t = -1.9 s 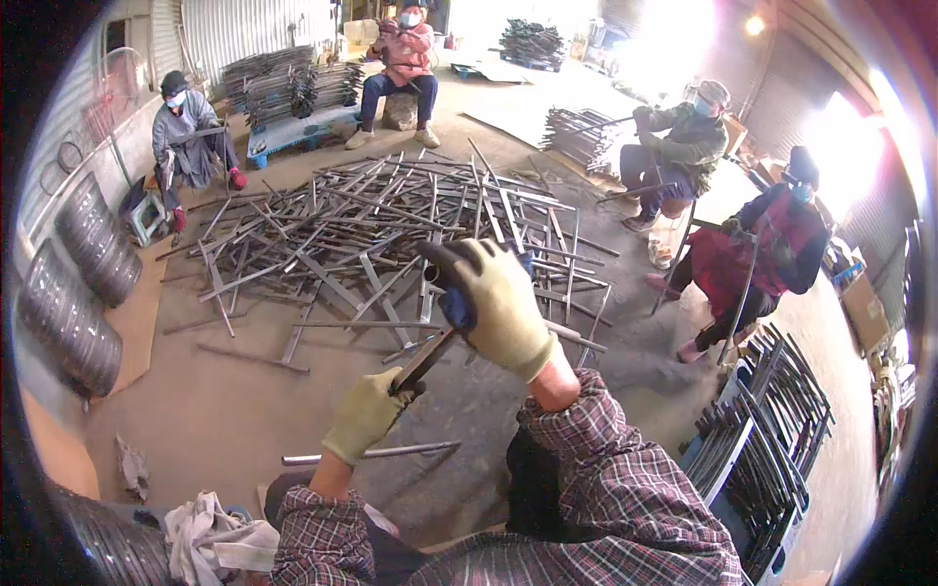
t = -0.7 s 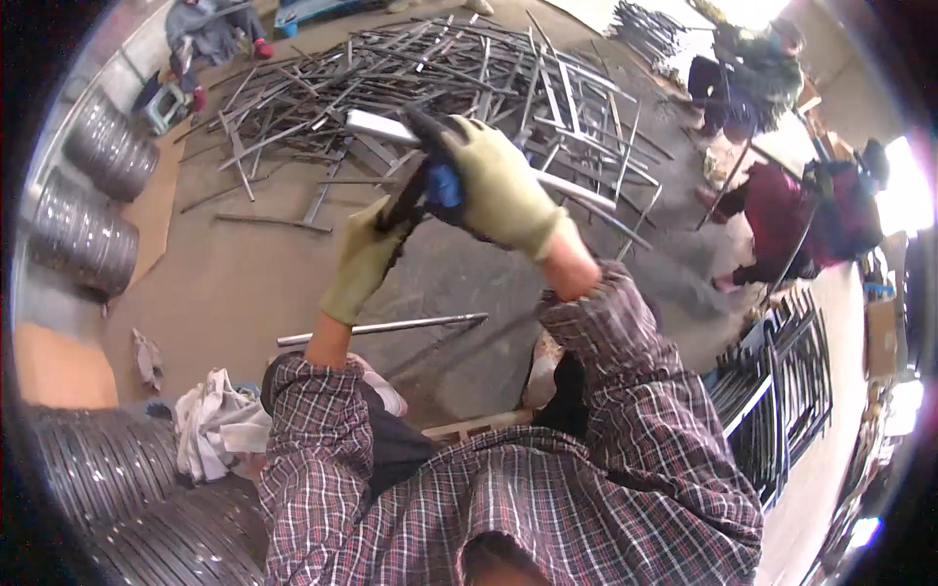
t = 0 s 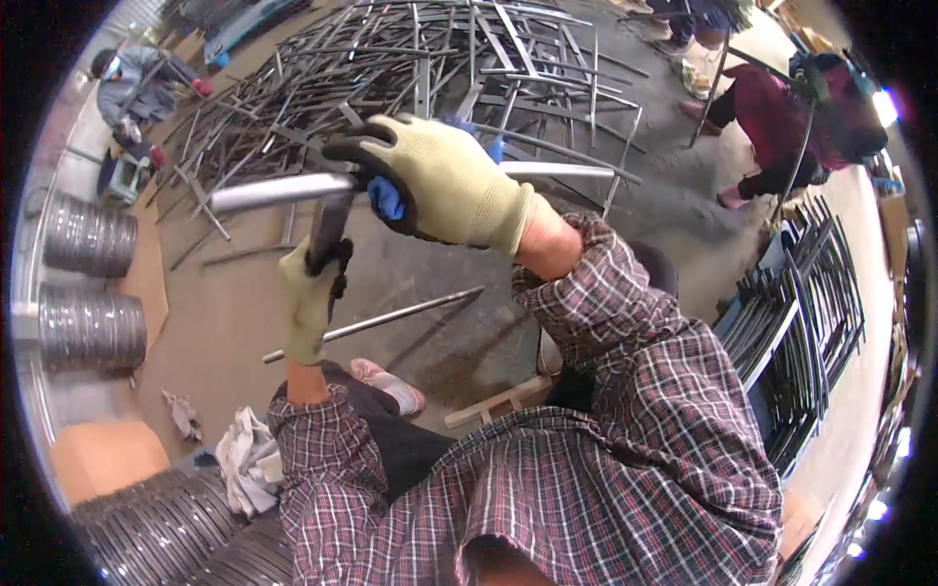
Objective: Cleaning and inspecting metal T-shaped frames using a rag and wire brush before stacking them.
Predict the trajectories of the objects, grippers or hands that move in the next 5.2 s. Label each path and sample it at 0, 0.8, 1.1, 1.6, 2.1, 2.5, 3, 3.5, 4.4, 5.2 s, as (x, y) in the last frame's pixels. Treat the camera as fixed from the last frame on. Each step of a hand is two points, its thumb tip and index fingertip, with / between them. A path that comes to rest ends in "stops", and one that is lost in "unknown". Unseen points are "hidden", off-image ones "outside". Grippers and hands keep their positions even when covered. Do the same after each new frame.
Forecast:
metal frame with two curved tubes and a crossbar: (322, 249) (297, 257) (289, 270) (367, 243) (288, 349) (265, 474) (301, 462) (305, 485) (415, 252) (341, 403)
blue rag: (387, 198) (608, 177) (610, 184) (466, 196) (639, 79) (814, 33) (459, 295) (662, 275) (510, 329) (722, 258)
left hand: (341, 247)/(340, 244) (314, 244)/(315, 235) (303, 262)/(305, 251) (377, 242)/(366, 213) (310, 315)/(302, 301) (248, 453)/(254, 432) (205, 444)/(268, 399) (195, 481)/(244, 440) (474, 317)/(484, 324) (412, 462)/(435, 470)
right hand: (389, 192)/(364, 150) (594, 175)/(588, 157) (593, 165)/(582, 158) (485, 149)/(447, 160) (656, 4)/outside unknown

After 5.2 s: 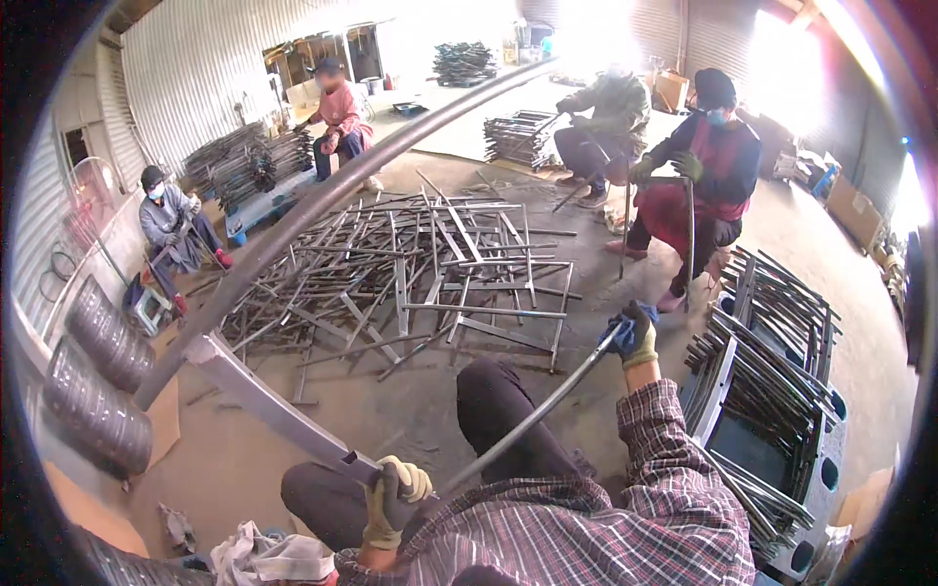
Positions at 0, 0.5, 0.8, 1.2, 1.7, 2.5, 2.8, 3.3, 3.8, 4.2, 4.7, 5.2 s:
metal frame with two curved tubes and a crossbar: (340, 454) (362, 470) (369, 478) (387, 468) (355, 411) (230, 462) (266, 454) (338, 408) (369, 426) (355, 465) (383, 397) (246, 444)
blue rag: (627, 333) (610, 360) (608, 373) (643, 351) (450, 455) (590, 305) (583, 334) (621, 318) (359, 243) (648, 146) (483, 426) (648, 295)
left hand: (384, 465)/(403, 486) (409, 473)/(414, 491) (414, 480)/(418, 494) (430, 475)/(437, 488) (400, 431)/(411, 447) (280, 474)/(315, 483) (311, 464)/(332, 479) (362, 446)/(373, 441) (399, 447)/(401, 453) (392, 484)/(393, 481) (403, 438)/(405, 427) (273, 458)/(302, 472)
right hand: (631, 304)/(630, 310) (598, 350)/(602, 353) (603, 356)/(594, 353) (638, 332)/(636, 336) (459, 458)/(439, 439) (585, 313)/(574, 294) (581, 335)/(577, 325) (619, 305)/(619, 297) (378, 204)/(339, 180) (640, 147)/(641, 118) (497, 425)/(468, 410) (647, 289)/(651, 276)

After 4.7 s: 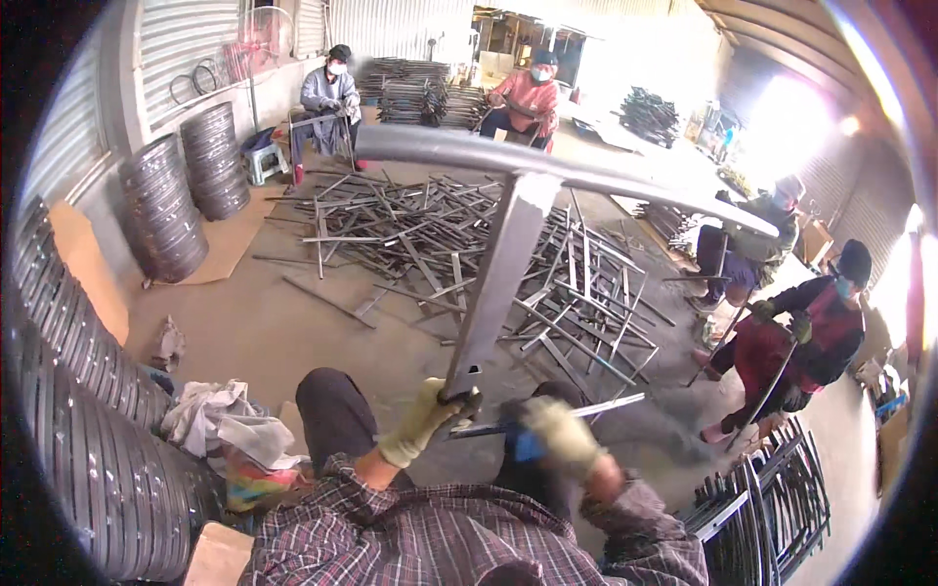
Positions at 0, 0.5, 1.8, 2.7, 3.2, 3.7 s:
metal frame with two curved tubes and a crossbar: (471, 359) (322, 320) (710, 487) (749, 522) hidden (787, 400)
blue rag: (522, 437) (712, 413) (718, 484) (772, 504) (854, 454) (706, 447)
left hand: (466, 403)/(468, 395) (338, 347)/(354, 375) (529, 379)/(545, 390) (519, 365)/(532, 373) (585, 340)/(599, 335) (603, 405)/(630, 366)
right hand: (532, 444)/(520, 416) (714, 407)/(723, 399) (713, 468)/(712, 473) (780, 484)/(776, 481) (725, 383)/(720, 380) (779, 335)/(774, 327)

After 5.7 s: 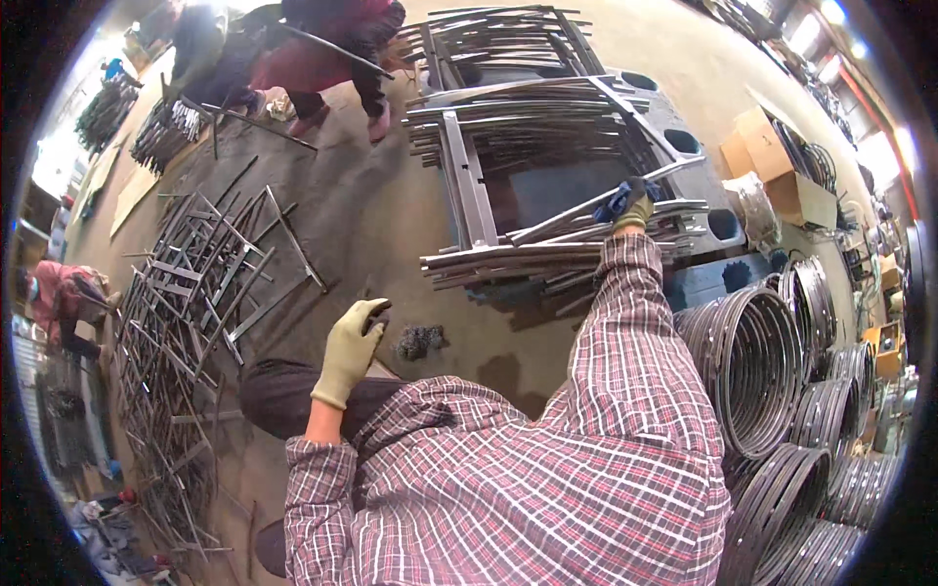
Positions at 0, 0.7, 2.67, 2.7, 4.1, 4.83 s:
metal frame with two curved tubes and a crossbar: (642, 132) (682, 167) (684, 155) (683, 151) (498, 313) hidden
blue rag: (617, 202) (647, 232) (662, 216) (663, 213) (247, 353) hidden
left hand: (397, 319)/(401, 294) (348, 320)/(356, 302) (335, 344)/(339, 327) (335, 344)/(338, 327) (273, 432)/(262, 415) (258, 499)/(234, 483)
right hand: (663, 182)/(662, 190) (686, 219)/(676, 222) (668, 213)/(667, 225) (670, 211)/(669, 223) (245, 368)/(209, 345) (321, 448)/(316, 444)

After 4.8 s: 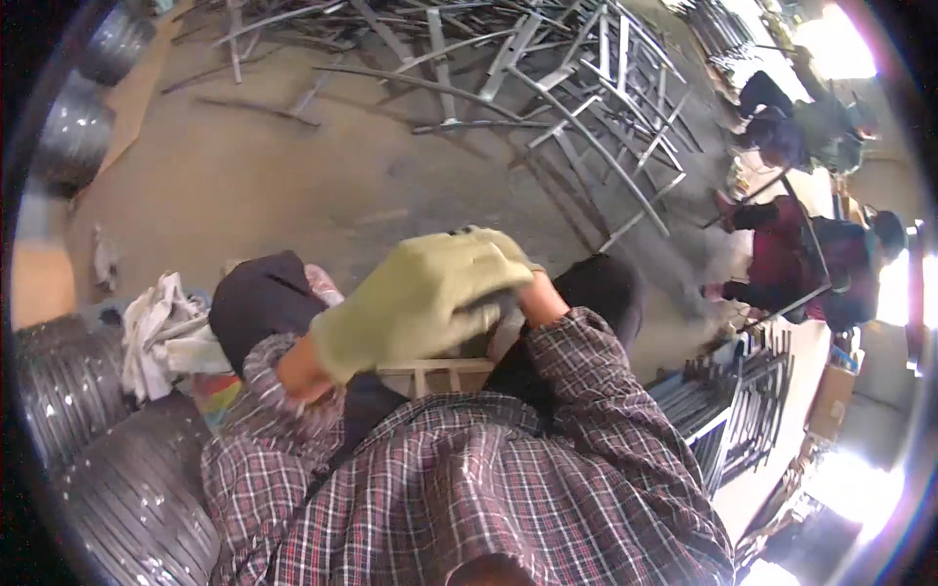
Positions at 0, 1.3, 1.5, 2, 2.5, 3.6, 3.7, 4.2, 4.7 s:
blue rag: hidden (468, 261) (473, 256) (558, 150) (573, 168) (590, 198) (563, 196) (528, 187) (530, 192)
metal frame with two curved tubes and a crossbar: (553, 135) (553, 135) (553, 135) (553, 135) (566, 71) (540, 137) (540, 137) (557, 130) (563, 130)
right hand: (459, 264)/(457, 249) (462, 268)/(460, 249) (474, 273)/(473, 252) (568, 160)/(575, 146) (575, 155)/(579, 157) (593, 187)/(597, 186) (588, 188)/(592, 189) (541, 181)/(551, 179) (538, 174)/(539, 178)

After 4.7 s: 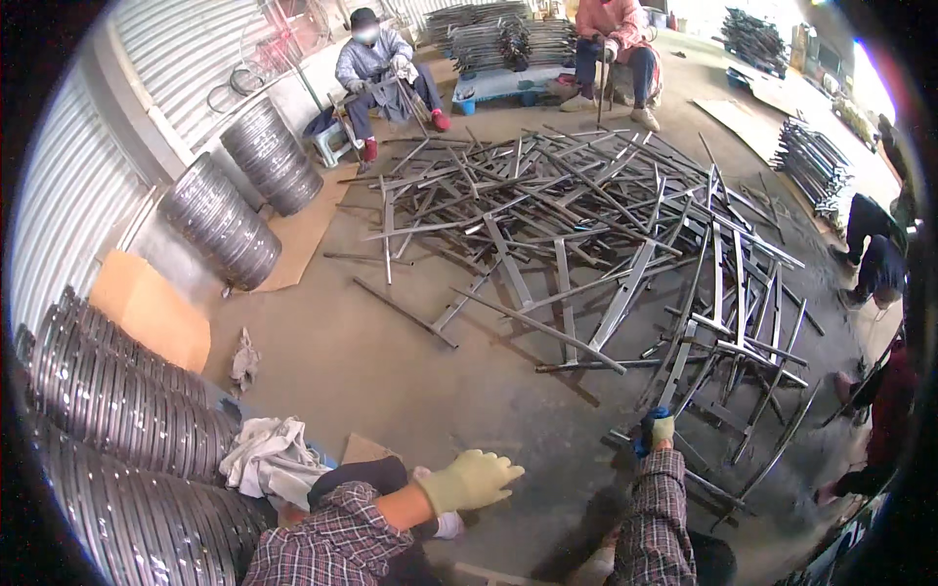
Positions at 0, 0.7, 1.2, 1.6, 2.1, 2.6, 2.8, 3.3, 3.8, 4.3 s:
blue rag: (646, 431) (725, 411) (704, 480) (736, 476) (643, 505) (676, 506) (656, 513) (645, 495) (682, 481) (679, 494)
metal frame with two curved tubes and a crossbar: (676, 374) (689, 415) (608, 526) (654, 492) (655, 477) stops
metal frame with two curved tubes and a crossbar: (695, 454) (695, 454) (695, 454) (695, 454) (695, 454) (674, 487) (667, 499) (648, 523) (644, 533) (640, 527)
left hand: (506, 495)/(519, 471) (504, 481)/(520, 457) (503, 473)/(510, 453) (501, 475)/(515, 452) (486, 489)/(506, 467) (507, 494)/(516, 477) (500, 500)/(506, 479) (514, 487)/(516, 469) (509, 492)/(525, 467) (568, 470)/(574, 453)
right hand: (656, 411)/(658, 415) (723, 409)/(727, 414) (705, 477)/(713, 476) (728, 469)/(737, 467) (661, 511)/(670, 499) (680, 499)/(684, 500) (662, 510)/(675, 503) (660, 494)/(667, 486) (678, 465)/(688, 462) (664, 466)/(667, 461)

